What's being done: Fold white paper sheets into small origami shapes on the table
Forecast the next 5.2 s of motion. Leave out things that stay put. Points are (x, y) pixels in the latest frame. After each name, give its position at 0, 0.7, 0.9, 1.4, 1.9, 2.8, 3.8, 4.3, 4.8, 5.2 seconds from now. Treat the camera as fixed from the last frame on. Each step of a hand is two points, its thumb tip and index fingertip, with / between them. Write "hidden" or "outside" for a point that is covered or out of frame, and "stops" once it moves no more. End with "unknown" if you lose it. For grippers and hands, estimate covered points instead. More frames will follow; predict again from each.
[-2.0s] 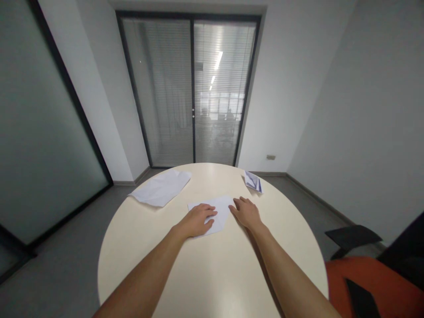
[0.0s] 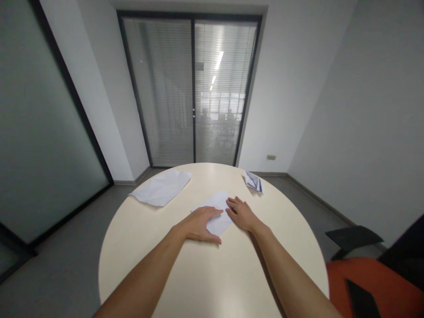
left hand: (220, 247)/(223, 212) (221, 243)/(225, 219) (221, 227)/(223, 221) (214, 210)/(210, 213) (211, 213)/(211, 203) (205, 209)/(207, 202) (199, 209)/(200, 199) (210, 214)/(209, 205) (202, 208)/(203, 203) (210, 213)/(212, 209)
right hand: (227, 210)/(224, 204) (228, 209)/(225, 204) (227, 209)/(225, 202) (222, 211)/(221, 214) (221, 217)/(220, 217) (218, 224)/(214, 213) (218, 224)/(214, 212) (216, 223)/(213, 210) (216, 225)/(215, 208) (215, 221)/(214, 209)

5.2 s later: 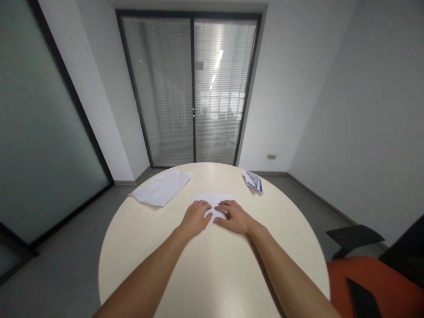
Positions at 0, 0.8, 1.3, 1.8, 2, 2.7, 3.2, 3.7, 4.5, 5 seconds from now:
white origami paper sheet: (213, 206) (217, 210) (219, 211) (218, 213) (219, 214) (218, 212) (216, 211) (214, 209) (216, 208) (216, 204)
left hand: (211, 213)/(212, 208) (217, 223)/(220, 216) (216, 223)/(220, 211) (215, 224)/(218, 214) (216, 223)/(219, 214) (215, 222)/(215, 216) (214, 218)/(215, 207) (209, 212)/(208, 202) (216, 221)/(217, 210) (211, 215)/(214, 206)
right hand: (215, 221)/(215, 208) (224, 210)/(223, 196) (226, 208)/(221, 199) (226, 207)/(222, 205) (226, 208)/(221, 205) (222, 210)/(218, 209) (217, 217)/(213, 206) (215, 222)/(216, 204) (217, 226)/(215, 205) (223, 211)/(217, 205)

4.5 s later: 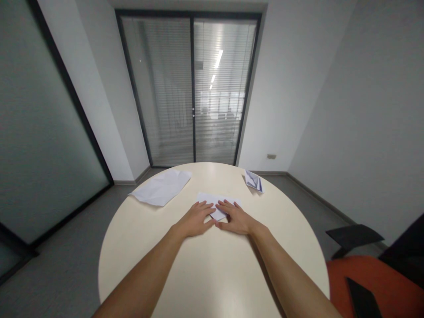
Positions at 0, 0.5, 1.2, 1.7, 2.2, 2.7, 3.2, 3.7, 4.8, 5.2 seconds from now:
white origami paper sheet: (216, 208) (216, 204) (216, 199) (219, 202) (220, 213) (217, 212) (220, 215) (211, 204) stops
left hand: (215, 221)/(217, 210) (211, 215)/(214, 206) (202, 201)/(202, 201) (203, 200)/(202, 197) (208, 210)/(212, 205) (214, 215)/(217, 210) (216, 221)/(219, 212) (206, 209)/(207, 203) (209, 212)/(209, 204) (210, 213)/(209, 205)
right hand: (217, 226)/(215, 205) (223, 211)/(217, 205) (229, 202)/(226, 200) (234, 194)/(237, 189) (235, 202)/(234, 195) (221, 208)/(218, 203) (225, 212)/(217, 206) (215, 224)/(212, 214) (217, 220)/(217, 211) (219, 220)/(217, 212)

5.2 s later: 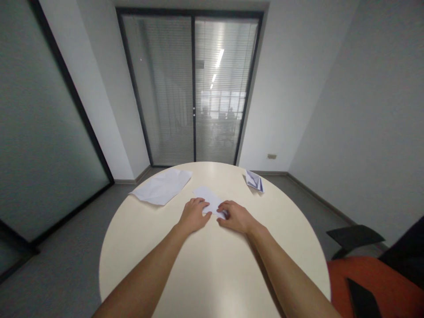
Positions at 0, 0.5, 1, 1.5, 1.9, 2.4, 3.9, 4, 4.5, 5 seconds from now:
white origami paper sheet: (211, 202) (211, 203) (211, 201) (211, 201) (210, 200) (211, 200) (216, 199) (218, 200) (224, 207) (218, 210)
left hand: (210, 212)/(209, 204) (210, 212)/(209, 204) (212, 214)/(211, 205) (216, 213)/(214, 208) (212, 212)/(213, 211) (216, 218)/(221, 217) (213, 210)/(212, 211) (211, 210)/(212, 210) (209, 211)/(211, 211) (208, 210)/(208, 204)
right hand: (220, 220)/(218, 212) (225, 223)/(216, 217) (222, 215)/(217, 212) (222, 217)/(218, 213) (222, 211)/(222, 214) (226, 212)/(224, 213) (223, 215)/(219, 209) (224, 215)/(219, 209) (218, 222)/(213, 221) (227, 209)/(223, 205)

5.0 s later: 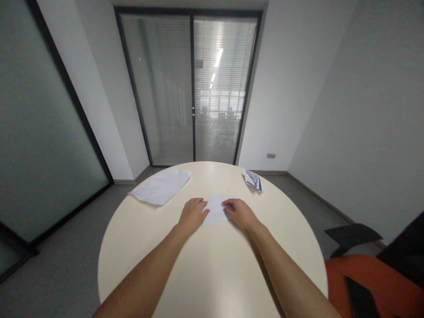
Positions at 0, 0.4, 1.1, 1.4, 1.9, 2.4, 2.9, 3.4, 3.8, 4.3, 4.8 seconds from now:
white origami paper sheet: (217, 209) (218, 209) (219, 208) (219, 208) (220, 207) (218, 204) (217, 204) (216, 204) (213, 204) (213, 201) (212, 200)
left hand: (208, 210)/(208, 204) (203, 207)/(205, 209) (204, 207)/(205, 210) (204, 207)/(206, 210) (206, 208)/(207, 209) (213, 215)/(211, 207) (212, 213)/(211, 206) (212, 213)/(212, 206) (207, 208)/(208, 204) (209, 212)/(206, 204) (200, 205)/(203, 203)
right hand: (226, 209)/(223, 204) (233, 205)/(233, 205) (234, 205)/(238, 201) (234, 205)/(236, 202) (234, 204)/(233, 201) (223, 209)/(231, 199) (220, 215)/(228, 199) (221, 215)/(226, 200) (225, 217)/(220, 202) (223, 210)/(218, 203) (226, 203)/(223, 201)

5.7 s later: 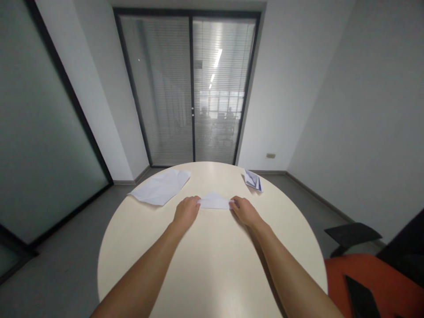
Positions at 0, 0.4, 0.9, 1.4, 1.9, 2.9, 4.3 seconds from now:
left hand: (198, 204)/(200, 202) (198, 205)/(200, 203) (195, 204)/(200, 197) (214, 212)/(215, 207) (218, 218)/(213, 204) (212, 213)/(209, 203) (207, 206)/(207, 208)
right hand: (231, 202)/(230, 204) (231, 201)/(231, 203) (232, 201)/(231, 202) (232, 202)/(231, 203) (236, 201)/(233, 196) (224, 208)/(224, 200) (223, 208)/(217, 204)

